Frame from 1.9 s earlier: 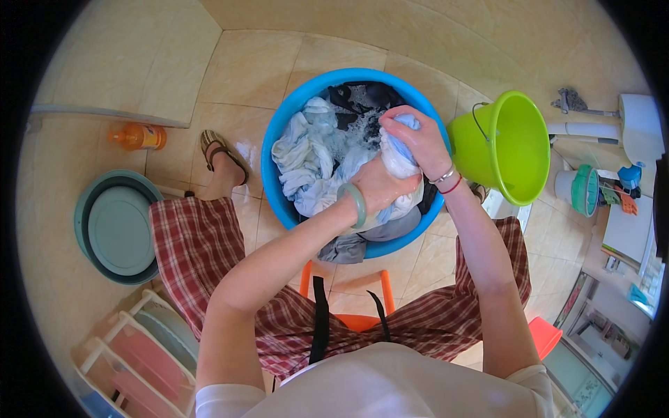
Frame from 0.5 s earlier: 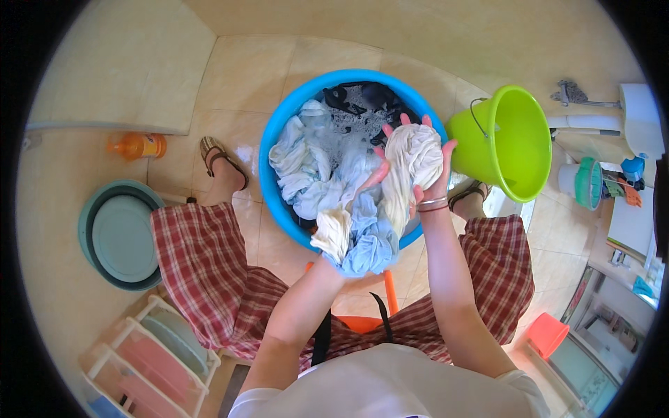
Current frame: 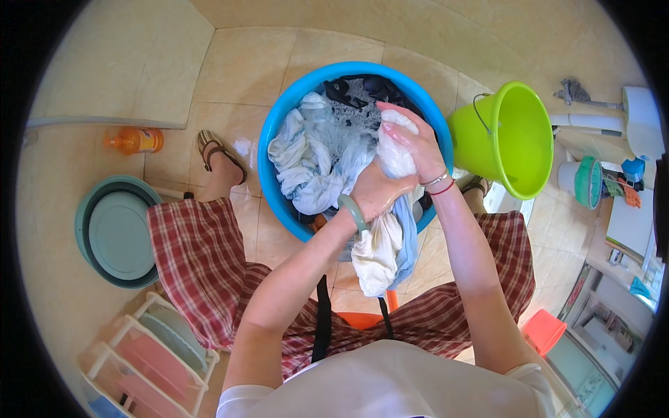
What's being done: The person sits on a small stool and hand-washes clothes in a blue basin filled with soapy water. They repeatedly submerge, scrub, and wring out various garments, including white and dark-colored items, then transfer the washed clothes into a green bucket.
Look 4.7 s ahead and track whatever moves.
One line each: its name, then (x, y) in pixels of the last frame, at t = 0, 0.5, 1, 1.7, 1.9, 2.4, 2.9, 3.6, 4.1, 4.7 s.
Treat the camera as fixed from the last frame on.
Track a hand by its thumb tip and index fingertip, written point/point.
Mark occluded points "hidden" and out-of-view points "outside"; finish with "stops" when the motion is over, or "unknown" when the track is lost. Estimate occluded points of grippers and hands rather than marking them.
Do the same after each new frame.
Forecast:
white and light blue garment: (389, 209) (386, 185) (389, 177) (398, 144) (399, 139) (442, 144) (527, 147) (503, 144) stops
white garment with black trim: (395, 208) (395, 208) (395, 208) (395, 208) (395, 208) (395, 208) (395, 208) (395, 208) (379, 188) (464, 198)
left hand: (416, 180)/(405, 158) (405, 183)/(386, 165) (404, 173)/(383, 141) (405, 171)/(379, 101) (432, 168)/(413, 96) (411, 145)/(436, 141) (556, 146)/(551, 145) (442, 96)/(431, 96) (314, 166)/(303, 135) (354, 179)/(351, 142)
right hand: (386, 127)/(381, 110) (374, 121)/(377, 131) (398, 119)/(393, 110) (448, 153)/(450, 126) (444, 177)/(446, 127) (529, 206)/(529, 152) (561, 174)/(562, 163) (449, 145)/(444, 132) (367, 215)/(373, 213) (540, 203)/(524, 183)

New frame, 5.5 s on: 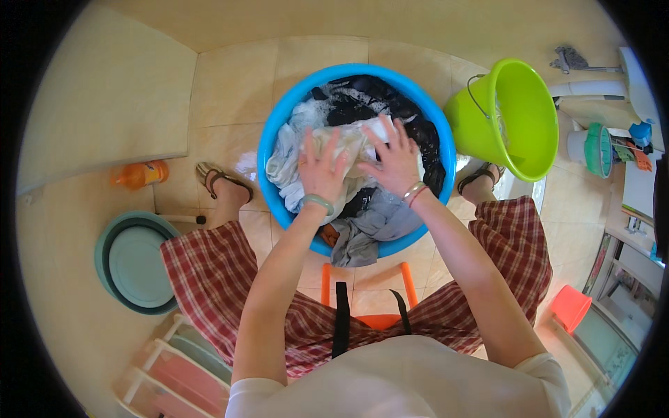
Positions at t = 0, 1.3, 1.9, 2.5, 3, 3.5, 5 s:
white garment with black trim: (353, 155) (359, 158) (366, 141) (356, 145) (361, 162) (362, 156) (375, 174)
left hand: (344, 155)/(335, 132) (348, 133)/(347, 139) (371, 89)/(392, 101) (352, 160)/(352, 142) (349, 160)/(343, 153) (341, 150)/(331, 137) (341, 190)/(333, 187)
right hand: (365, 163)/(367, 130) (372, 161)/(376, 134) (382, 157)/(398, 123) (364, 180)/(366, 158) (361, 165)/(364, 157) (367, 148)/(371, 147) (408, 139)/(409, 125)

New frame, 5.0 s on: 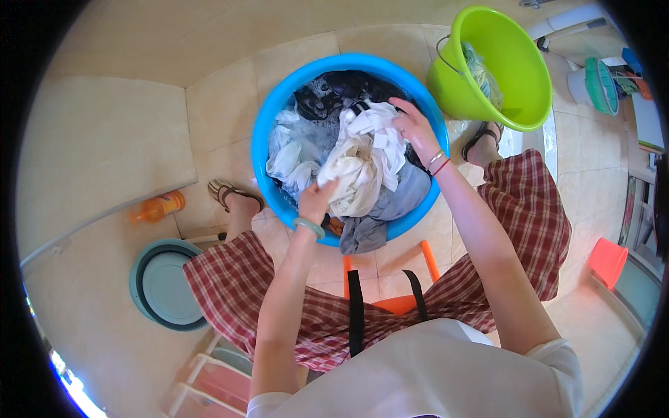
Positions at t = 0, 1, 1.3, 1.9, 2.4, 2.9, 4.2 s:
white garment with black trim: (364, 159) (340, 159) (360, 154) (359, 179) (360, 175) (349, 167) (358, 142)
left hand: (338, 181)/(333, 179) (275, 164)/(281, 156) (296, 156)/(281, 142) (345, 153)/(342, 150) (341, 154)/(338, 142) (309, 143)/(338, 133) (335, 166)/(304, 130)
right hand: (389, 117)/(389, 104) (393, 135)/(394, 129) (385, 129)/(393, 103) (356, 149)/(360, 138) (362, 145)/(356, 133) (322, 241)/(295, 216) (401, 129)/(394, 112)

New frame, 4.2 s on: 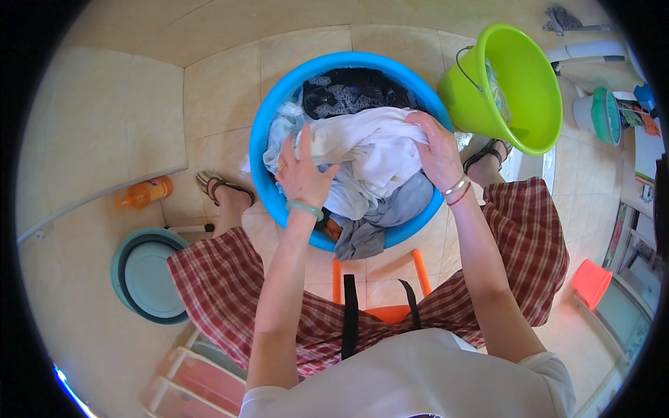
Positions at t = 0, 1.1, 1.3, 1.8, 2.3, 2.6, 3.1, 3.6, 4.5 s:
white garment with black trim: (366, 148) (420, 157) (457, 168) (374, 115) (364, 162) (361, 171) (359, 181) (353, 143) (370, 168)
left hand: (338, 169)/(309, 128) (478, 115)/(482, 28) unknown
right hand: (414, 140)/(410, 122) (413, 187)/(446, 54) (405, 200)/(428, 88) (393, 138)/(405, 114) (379, 150)/(373, 136) (371, 147)/(371, 134) (371, 155)/(374, 148) (373, 149)/(380, 127) (416, 220)/(410, 187)

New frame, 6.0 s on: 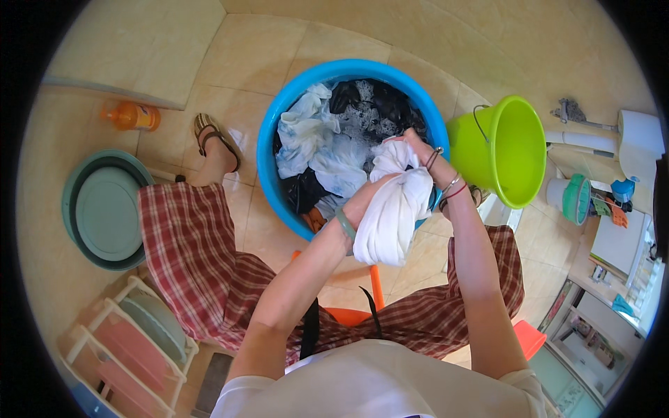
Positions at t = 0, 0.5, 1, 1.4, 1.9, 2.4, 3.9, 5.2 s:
white garment with black trim: (394, 204) (392, 201) (386, 193) (398, 172) (408, 191) (416, 197) (425, 209) (398, 218)
left hand: (401, 174)/(416, 175) (390, 187)/(410, 183) (385, 173)/(396, 170) (367, 163)/(401, 163) (400, 171)/(419, 175) (416, 177)/(414, 159) (422, 175)/(444, 175) (429, 225)/(405, 158)
right hand: (407, 133)/(390, 140) (400, 123)/(382, 125) (389, 176)/(397, 164) (386, 209)/(384, 189) (468, 178)/(469, 149) (408, 150)/(413, 136) (483, 159)/(460, 142) (398, 135)/(395, 146)

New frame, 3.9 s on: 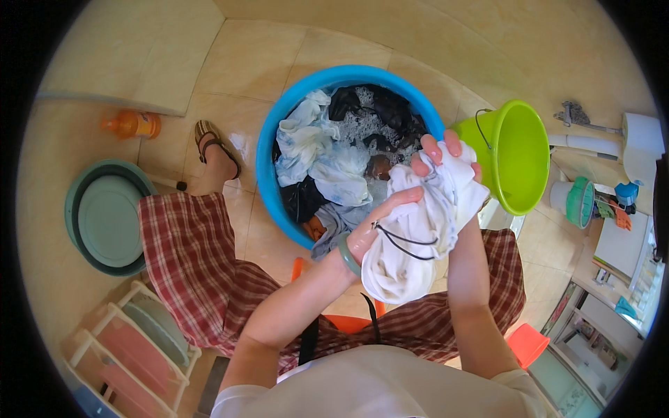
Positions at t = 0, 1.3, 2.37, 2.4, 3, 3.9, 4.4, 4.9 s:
white garment with black trim: (421, 222) (394, 231) (452, 162) (445, 155) (461, 123) (458, 177) (372, 167) (478, 163)
left hand: (418, 188)/(441, 185) (426, 238)/(402, 169) (439, 142)/(465, 137) (444, 144)/(464, 137) (459, 192)/(460, 172) (427, 214)/(446, 167) (373, 171)/(380, 155) (495, 155)/(491, 141)
right hand: (481, 169)/(458, 153) (393, 147)/(391, 157) (482, 231)/(515, 193) (489, 221)/(511, 188) (479, 169)/(472, 150) (423, 172)/(403, 165) (434, 144)/(394, 122) (510, 161)/(491, 138)

